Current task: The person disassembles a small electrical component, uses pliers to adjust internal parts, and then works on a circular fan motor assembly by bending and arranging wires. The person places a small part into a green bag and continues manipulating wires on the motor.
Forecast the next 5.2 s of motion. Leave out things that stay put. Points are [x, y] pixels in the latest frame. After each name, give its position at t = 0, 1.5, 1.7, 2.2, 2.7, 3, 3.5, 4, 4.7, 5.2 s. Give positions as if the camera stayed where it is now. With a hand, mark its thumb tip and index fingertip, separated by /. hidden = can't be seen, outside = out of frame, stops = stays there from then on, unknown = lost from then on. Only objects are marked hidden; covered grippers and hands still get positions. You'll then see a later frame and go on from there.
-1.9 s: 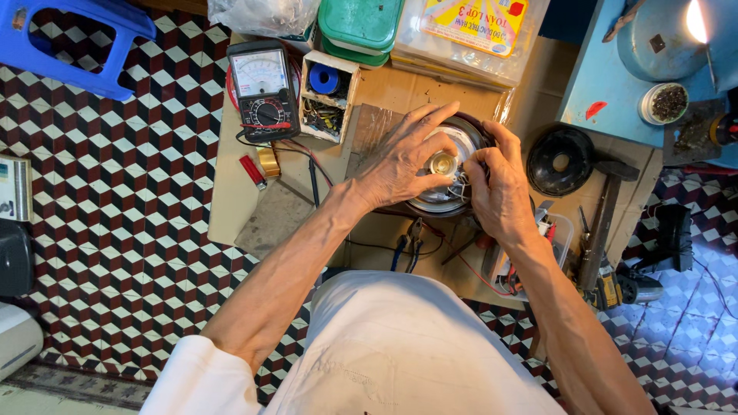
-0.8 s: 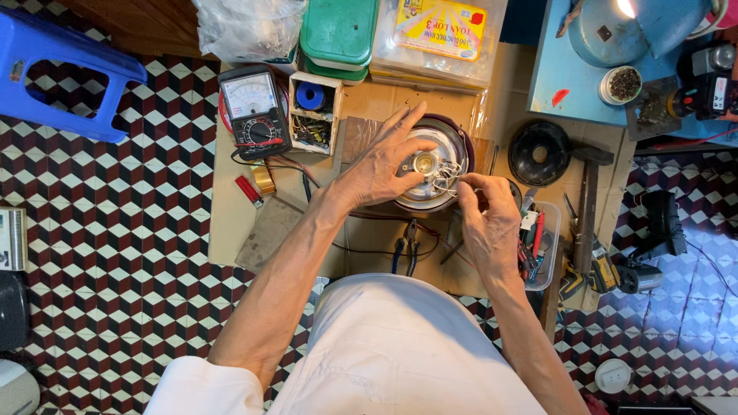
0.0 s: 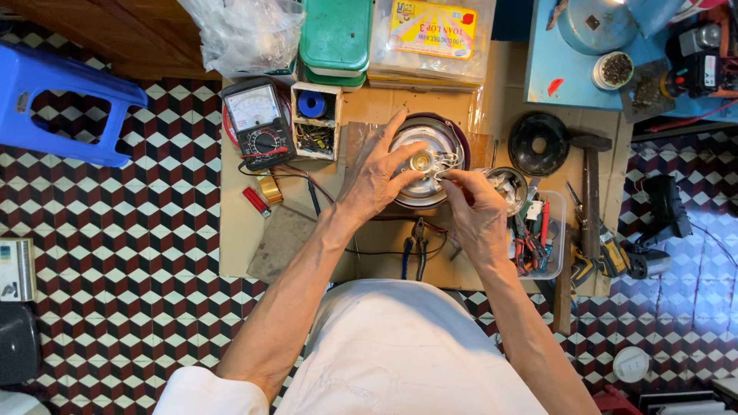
left hand: [419, 179]/[424, 144] [431, 174]/[415, 127] [431, 174]/[414, 126] [431, 174]/[413, 127] [428, 179]/[416, 130] stops

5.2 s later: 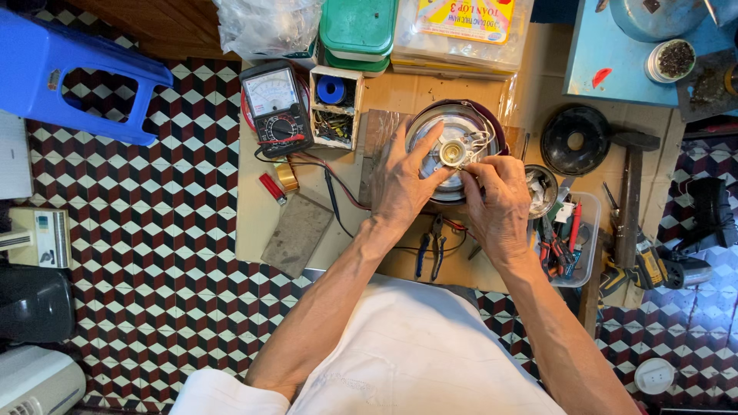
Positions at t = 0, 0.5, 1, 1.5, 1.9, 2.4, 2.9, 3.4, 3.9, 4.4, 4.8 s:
left hand: [451, 173]/[439, 122] [449, 175]/[438, 124] [435, 177]/[442, 128] [428, 168]/[463, 125] [458, 177]/[460, 131] [457, 176]/[459, 134] stops
right hand: [462, 177]/[469, 167] [464, 177]/[471, 170] [484, 176]/[491, 163] [478, 170]/[487, 153] [480, 167]/[488, 152] [480, 167]/[487, 156] [479, 165]/[485, 155] [476, 164]/[483, 157] [476, 164]/[483, 157] [477, 162]/[482, 155] [487, 168]/[486, 156]

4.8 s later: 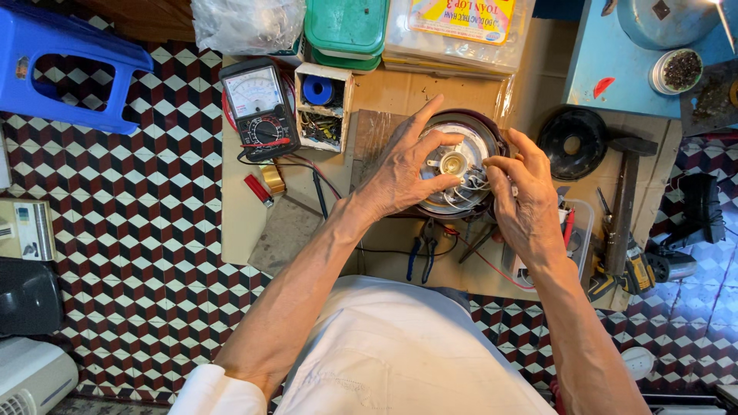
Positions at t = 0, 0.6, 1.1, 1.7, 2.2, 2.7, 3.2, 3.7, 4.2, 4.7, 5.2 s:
left hand: [456, 184]/[458, 141] [459, 182]/[462, 136] [466, 181]/[465, 167] [469, 178]/[465, 169] [467, 179]/[462, 172] [455, 189]/[465, 135] [460, 184]/[472, 137] [461, 180]/[466, 145] stops
right hand: [488, 174]/[487, 162] [480, 181]/[487, 169] [478, 181]/[487, 172] [477, 182]/[480, 178] [477, 183]/[479, 177] [482, 176]/[487, 166] stops

